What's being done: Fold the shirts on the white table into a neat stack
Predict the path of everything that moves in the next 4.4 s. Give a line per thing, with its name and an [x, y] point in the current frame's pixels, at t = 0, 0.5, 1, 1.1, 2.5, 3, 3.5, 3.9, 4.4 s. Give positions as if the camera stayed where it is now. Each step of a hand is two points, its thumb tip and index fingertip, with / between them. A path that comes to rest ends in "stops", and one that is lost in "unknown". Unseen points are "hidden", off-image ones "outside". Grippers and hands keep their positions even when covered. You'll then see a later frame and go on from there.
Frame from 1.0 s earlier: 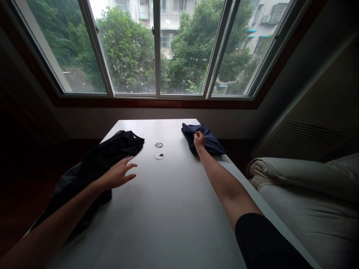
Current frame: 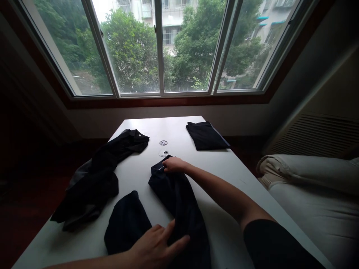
navy blue garment: [175, 205] [97, 156] [102, 160] stops
black garment with white tag: [206, 136] [206, 136] [206, 134] [206, 134] [168, 185] [177, 199] [120, 159] [121, 153] [121, 153]
left hand: [168, 264]/[187, 234] [73, 146]/[77, 135] [130, 172]/[136, 168] [133, 167]/[139, 160] [165, 167]/[168, 152] [163, 211]/[170, 185] [71, 171]/[81, 148] [99, 179]/[107, 170] [141, 172]/[146, 169]
right hand: [164, 171]/[166, 168] [152, 121]/[151, 122] [195, 139]/[199, 138] [198, 140]/[201, 139] [183, 167]/[177, 168] [174, 159]/[180, 150] [172, 130]/[166, 132] [187, 135]/[187, 135] [199, 138]/[198, 139]

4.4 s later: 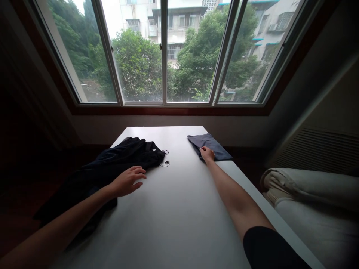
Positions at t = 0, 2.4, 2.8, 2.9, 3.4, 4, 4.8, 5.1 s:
gray-blue garment: [210, 147] [120, 168] [120, 160] [122, 158] [121, 154] [114, 165] stops
left hand: [141, 183]/[146, 180] [111, 163]/[102, 158] [125, 168]/[115, 156] [125, 167]/[115, 155] [125, 158]/[118, 150] [156, 176]/[157, 168] [162, 189]/[162, 175] [163, 186]/[162, 174]
right hand: [200, 149]/[200, 151] [148, 161]/[151, 161] [133, 155]/[135, 148] [134, 155]/[134, 148] [157, 181]/[154, 178] [171, 184]/[168, 179] [170, 189]/[169, 176] [170, 188]/[169, 176]

